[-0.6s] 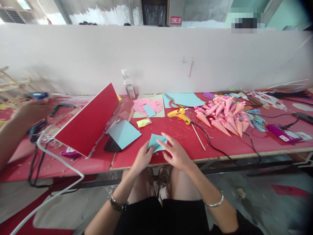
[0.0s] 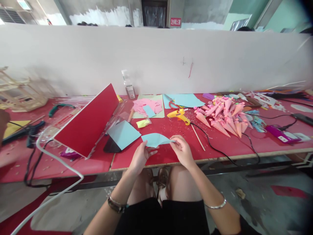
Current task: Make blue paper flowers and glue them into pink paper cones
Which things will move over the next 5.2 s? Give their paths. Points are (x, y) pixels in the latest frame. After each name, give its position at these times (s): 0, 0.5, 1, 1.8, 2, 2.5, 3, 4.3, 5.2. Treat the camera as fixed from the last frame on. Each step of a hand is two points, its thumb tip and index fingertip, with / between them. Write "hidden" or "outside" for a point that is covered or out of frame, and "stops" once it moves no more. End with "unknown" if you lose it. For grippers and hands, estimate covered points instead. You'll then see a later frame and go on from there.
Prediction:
small folded blue paper: (156, 140) (158, 130) (159, 116) (160, 109) (161, 109) (160, 111) (162, 113) (160, 117) (158, 115)
left hand: (148, 140)/(153, 141) (154, 132)/(154, 128) (157, 121)/(157, 122) (159, 114)/(159, 118) (160, 116)/(160, 119) (159, 117)/(159, 120) (159, 119)/(159, 121) (162, 119)/(160, 125) (156, 115)/(154, 125)
right hand: (171, 142)/(170, 142) (170, 136)/(169, 136) (165, 122)/(164, 122) (163, 113)/(162, 117) (164, 114)/(163, 118) (164, 116)/(163, 118) (163, 119)/(162, 120) (166, 115)/(167, 119) (163, 119)/(164, 122)

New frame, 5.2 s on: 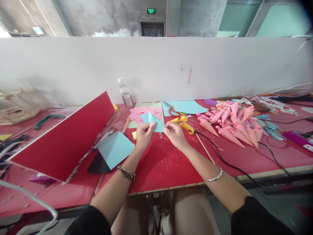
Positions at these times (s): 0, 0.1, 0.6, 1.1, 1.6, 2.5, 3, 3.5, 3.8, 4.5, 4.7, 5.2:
small folded blue paper: (156, 123) (157, 125) (164, 124) (164, 125) (162, 128) (165, 134) (165, 134) (160, 133) (154, 128) (158, 126) (161, 127) (162, 128)
left hand: (155, 123)/(152, 136) (155, 123)/(151, 137) (156, 124)/(154, 133) (156, 123)/(153, 132) (158, 125)/(157, 138) (163, 132)/(155, 145) (164, 132)/(159, 139) (157, 124)/(155, 137) (147, 120)/(148, 134) (153, 123)/(154, 138) (155, 125)/(155, 140) (158, 125)/(156, 139)
right hand: (162, 128)/(165, 132) (162, 129)/(165, 134) (166, 124)/(171, 132) (164, 124)/(169, 132) (162, 127)/(163, 136) (162, 128)/(164, 131) (171, 121)/(170, 131) (163, 126)/(164, 131) (155, 142)/(158, 121) (161, 130)/(159, 128) (162, 127)/(162, 129) (164, 126)/(165, 120)

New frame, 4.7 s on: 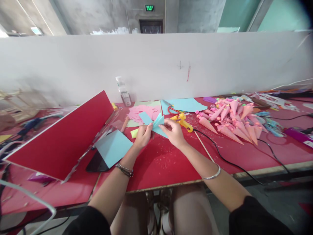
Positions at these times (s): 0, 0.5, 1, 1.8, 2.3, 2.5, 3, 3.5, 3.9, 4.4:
left hand: (153, 123)/(153, 139) (155, 123)/(153, 138) (150, 122)/(152, 136) (160, 127)/(158, 136) (158, 125)/(159, 135) (157, 123)/(158, 135) (157, 124)/(155, 135) (158, 125)/(157, 131) (157, 124)/(154, 132) (150, 120)/(152, 130)
right hand: (159, 125)/(160, 127) (161, 124)/(163, 118) (162, 129)/(154, 124) (161, 124)/(164, 122) (161, 124)/(163, 131) (162, 123)/(163, 132) (156, 131)/(160, 136) (157, 131)/(159, 139) (154, 135)/(159, 143) (158, 127)/(162, 137)

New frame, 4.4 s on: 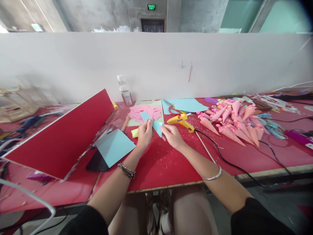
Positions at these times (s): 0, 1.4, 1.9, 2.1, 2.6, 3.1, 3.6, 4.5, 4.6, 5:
small folded blue paper: (158, 127) (145, 141) stops
blue paper square: (115, 146) (109, 147) (110, 133) (149, 127) (171, 152) (173, 156) (174, 162) (170, 160) stops
right hand: (160, 127)/(164, 137) (128, 151)/(123, 145) (141, 129)/(137, 126) (177, 131)/(176, 118) (184, 176)/(177, 163) (190, 182)/(183, 161) (192, 175)/(185, 176) (188, 169)/(183, 173) stops

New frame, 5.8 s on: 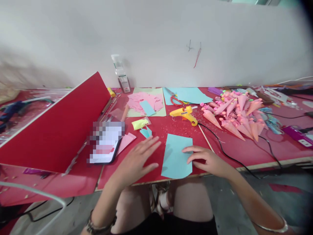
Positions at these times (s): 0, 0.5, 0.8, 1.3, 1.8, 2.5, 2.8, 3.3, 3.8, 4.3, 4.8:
blue paper square: (178, 156) (177, 149) (175, 149) stops
left hand: (155, 163)/(160, 143) (167, 168)/(172, 149) (167, 165)/(172, 149) (174, 166)/(170, 147) (170, 159)/(167, 142) (170, 159)/(169, 143) (170, 160)/(168, 143) (170, 162)/(171, 147) (170, 162)/(172, 149) (169, 164)/(175, 153) (165, 168)/(173, 148)
right hand: (193, 161)/(188, 165) (188, 157)/(187, 160) (181, 151)/(182, 153) (178, 146)/(181, 148) (177, 144)/(180, 146) (178, 143)/(180, 145) (178, 143)/(179, 145) (178, 142)/(179, 145) (178, 142)/(179, 144) (178, 142)/(179, 144) (179, 151)/(173, 147)

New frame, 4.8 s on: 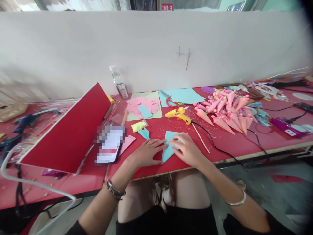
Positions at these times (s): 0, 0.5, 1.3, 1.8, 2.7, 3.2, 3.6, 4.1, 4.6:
blue paper square: (170, 144) (172, 144) (174, 144) (173, 156) (170, 155) (168, 151) (167, 150) (168, 148) (166, 150)
left hand: (162, 164)/(168, 146) (162, 164)/(168, 146) (166, 167)/(170, 147) (173, 177)/(177, 154) (161, 169)/(166, 162) (162, 160)/(159, 161) (158, 159)/(153, 162) (159, 166)/(170, 159) (147, 169)/(160, 161)
right hand: (173, 148)/(168, 145) (176, 166)/(170, 158) (187, 153)/(182, 143) (182, 175)/(174, 162) (177, 165)/(170, 161) (171, 156)/(174, 156) (171, 153)/(176, 155) (171, 153)/(175, 154) (172, 156)/(167, 149)

